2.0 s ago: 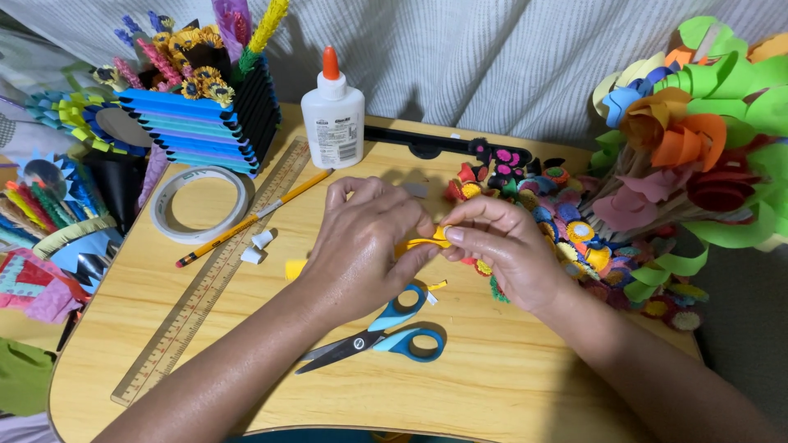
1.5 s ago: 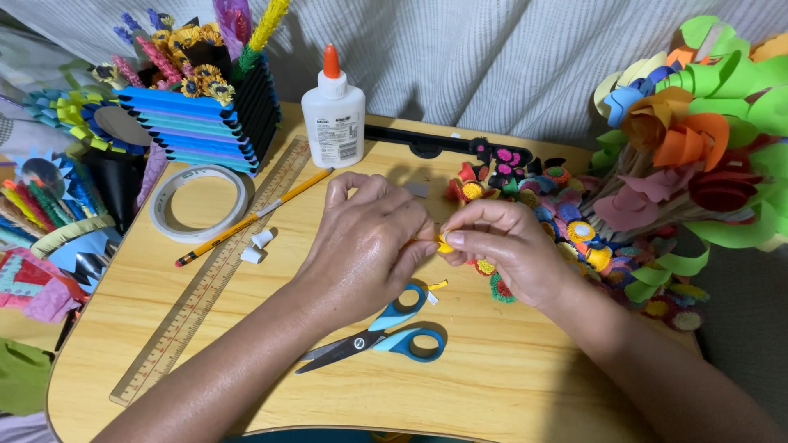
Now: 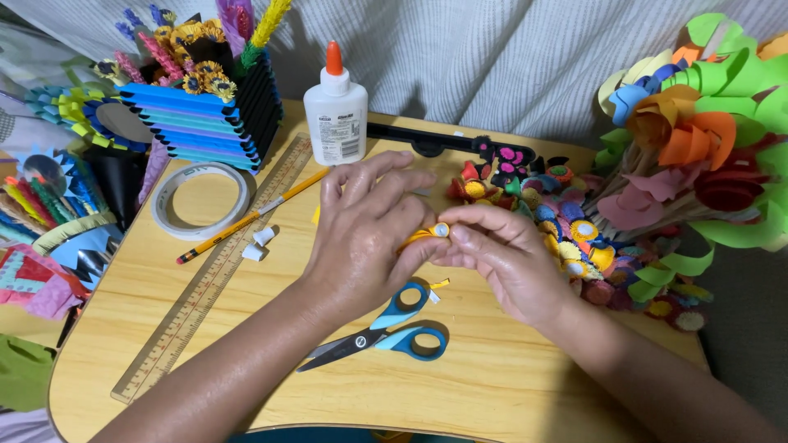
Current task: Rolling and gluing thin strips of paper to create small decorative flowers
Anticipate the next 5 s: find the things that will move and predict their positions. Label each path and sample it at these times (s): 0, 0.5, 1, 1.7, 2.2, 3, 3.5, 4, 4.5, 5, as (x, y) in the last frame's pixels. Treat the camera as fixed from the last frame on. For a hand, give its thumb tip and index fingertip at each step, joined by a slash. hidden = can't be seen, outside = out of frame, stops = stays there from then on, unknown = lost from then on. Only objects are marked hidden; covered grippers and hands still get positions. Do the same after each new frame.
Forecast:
yellow rolled paper strip: (436, 230) (440, 234) (439, 237) (445, 243) (446, 258) (429, 226) (434, 234) (442, 231) (444, 251) (436, 236)
left hand: (452, 240)/(422, 226) (441, 244)/(428, 235) (446, 250)/(434, 238) (441, 242)/(430, 246) (448, 261)/(436, 248) (442, 233)/(414, 228) (448, 241)/(423, 234) (438, 233)/(414, 242) (436, 245)/(424, 245) (439, 246)/(435, 239)
right hand: (457, 235)/(440, 219) (451, 235)/(445, 221) (454, 237)/(447, 225) (453, 243)/(443, 235) (453, 262)/(448, 254) (453, 234)/(435, 214) (450, 238)/(442, 222) (451, 231)/(445, 216) (452, 249)/(439, 221) (463, 232)/(440, 188)

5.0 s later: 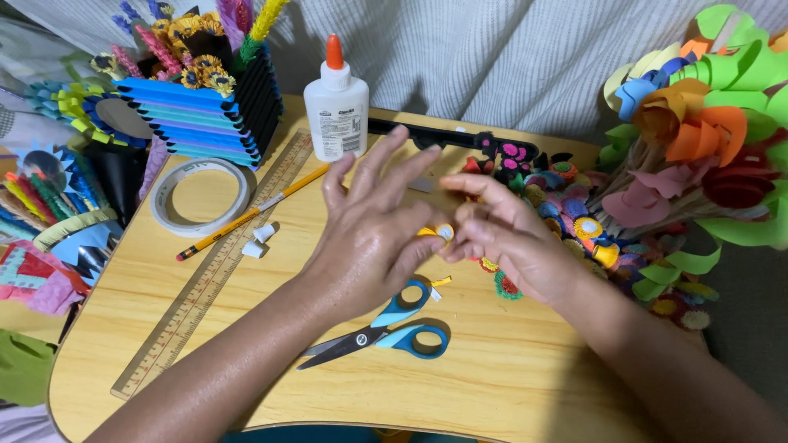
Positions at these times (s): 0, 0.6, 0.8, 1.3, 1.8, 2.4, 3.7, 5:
yellow rolled paper strip: (440, 231) (439, 231) (444, 228) (449, 227) (450, 249) (428, 217) (445, 241) (435, 231)
left hand: (443, 241)/(439, 234) (452, 236)/(425, 233) (451, 233)/(430, 230) (440, 232)/(427, 238) (445, 251)/(452, 235) (437, 224)/(420, 213) (432, 246)/(432, 242) (447, 238)/(430, 233)
right hand: (467, 227)/(443, 183) (454, 236)/(448, 221) (459, 228)/(453, 217) (461, 225)/(453, 216) (460, 249)/(450, 209) (468, 217)/(442, 192) (456, 237)/(447, 228) (454, 236)/(444, 217)

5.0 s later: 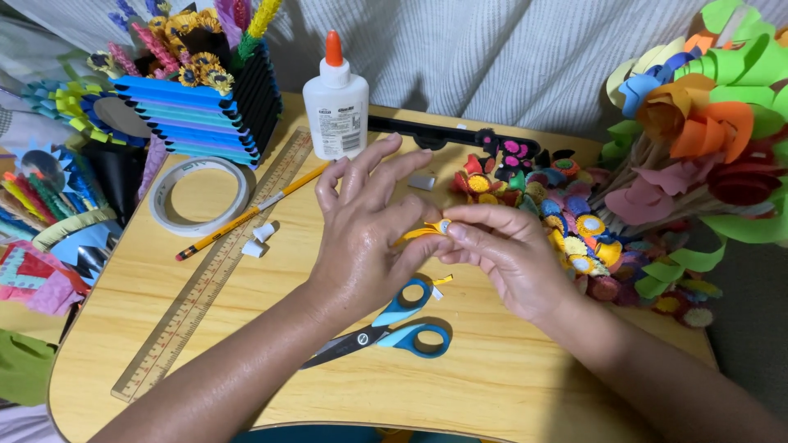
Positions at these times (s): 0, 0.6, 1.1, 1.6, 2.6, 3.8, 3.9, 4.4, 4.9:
yellow rolled paper strip: (437, 228) (449, 223) (453, 240) (449, 259) (447, 221) (455, 233) (455, 238) (455, 262) (439, 224)
left hand: (450, 234)/(432, 229) (442, 225)/(431, 230) (447, 236)/(438, 238) (454, 258)/(467, 254) (450, 238)/(440, 216) (445, 239)/(445, 238) (444, 240)/(444, 241) (454, 269)/(474, 255) (447, 236)/(446, 221)
right hand: (456, 233)/(447, 213) (464, 223)/(453, 209) (466, 238)/(453, 225) (463, 255)/(434, 208) (449, 240)/(451, 200) (462, 240)/(450, 202) (463, 246)/(448, 200) (465, 273)/(436, 204) (448, 256)/(450, 200)

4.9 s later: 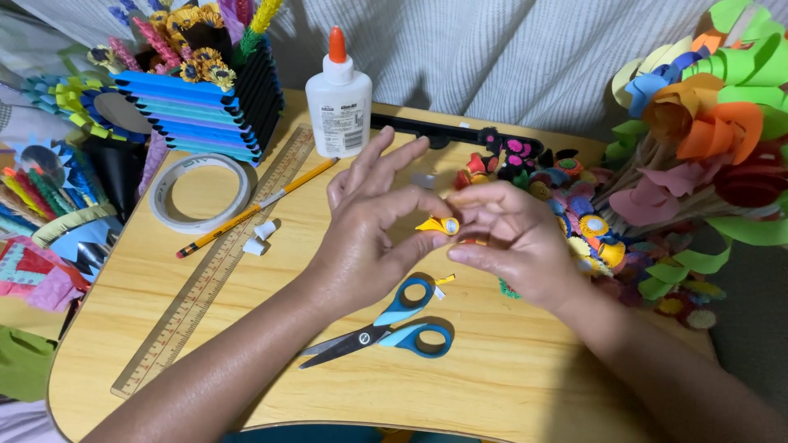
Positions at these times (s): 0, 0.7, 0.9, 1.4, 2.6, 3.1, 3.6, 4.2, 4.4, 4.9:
yellow rolled paper strip: (442, 225) (442, 230) (442, 236) (452, 239) (451, 224) (450, 224) (440, 222) (443, 222) (440, 215) (449, 225)
left hand: (450, 238)/(450, 223) (450, 243)/(442, 227) (449, 251)/(443, 232) (449, 245)/(451, 233) (445, 230)/(438, 222) (448, 238)/(441, 220) (440, 226)/(436, 216) (440, 228)/(437, 214) (438, 225)/(432, 211) (447, 229)/(444, 221)
right hand: (450, 258)/(453, 201) (458, 237)/(453, 215) (458, 243)/(455, 219) (464, 243)/(454, 222) (447, 245)/(445, 216) (452, 245)/(449, 197) (442, 258)/(458, 200) (452, 242)/(457, 218) (442, 244)/(453, 227) (450, 237)/(452, 221)

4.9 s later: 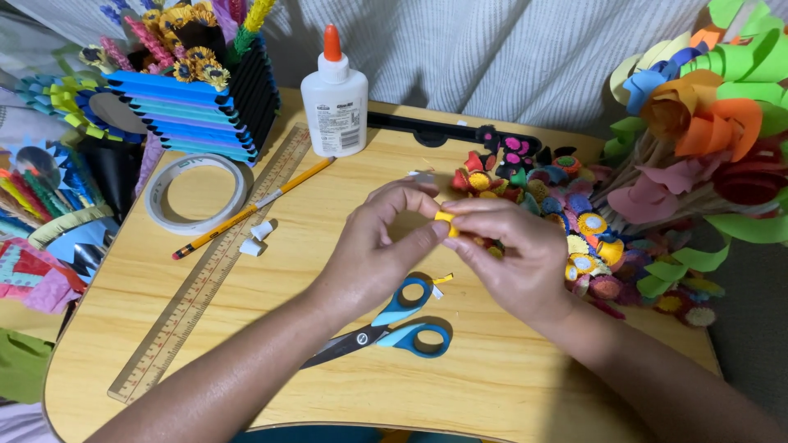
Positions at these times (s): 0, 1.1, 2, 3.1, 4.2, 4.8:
yellow rolled paper strip: (446, 223) (466, 208) (474, 202) (463, 216) (464, 214) (448, 233)
white glue bottle with orange tip: (334, 105) (334, 105) (341, 43) (358, 114) (367, 148) (329, 110)
left hand: (444, 227)/(441, 219) (329, 113)/(379, 106) (384, 98)/(373, 26) (395, 159)/(403, 141) (414, 192)/(399, 173) (351, 123)/(344, 110)
right hand: (447, 235)/(449, 219) (481, 211)/(470, 193) (487, 209)/(478, 189) (478, 224)/(469, 200) (478, 225)/(463, 201) (450, 245)/(447, 226)

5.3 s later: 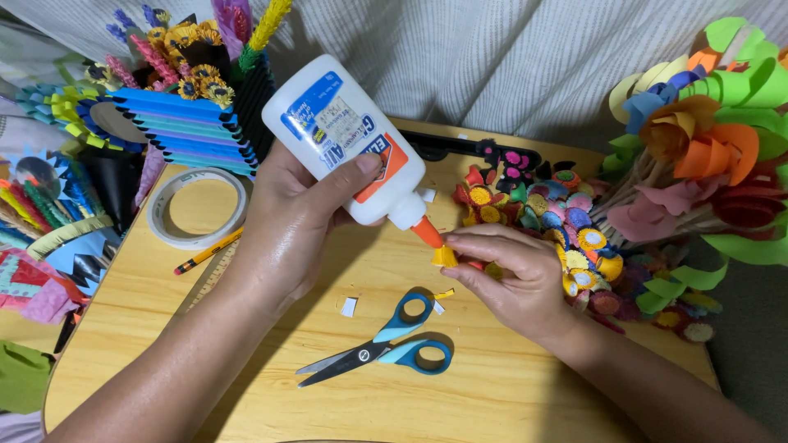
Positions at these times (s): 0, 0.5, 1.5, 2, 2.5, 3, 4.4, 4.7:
yellow rolled paper strip: (445, 256) (442, 257) (464, 223) (459, 225) (457, 226) (456, 230) (453, 262) (454, 266)
white glue bottle with orange tip: (346, 144) (349, 145) (354, 156) (365, 134) (372, 136) stops
left hand: (370, 159)/(355, 135) (375, 162)/(344, 130) (351, 207)/(359, 122) (386, 150)/(376, 126) (393, 148)/(377, 141) (380, 157)/(329, 134) (436, 264)/(434, 272) (435, 265)/(435, 273)
right hand: (445, 269)/(449, 242) (444, 276)/(464, 251) (466, 241)/(481, 235) (464, 242)/(473, 232) (463, 242)/(471, 232) (459, 247)/(468, 237) (458, 262)/(461, 270) (458, 264)/(466, 278)

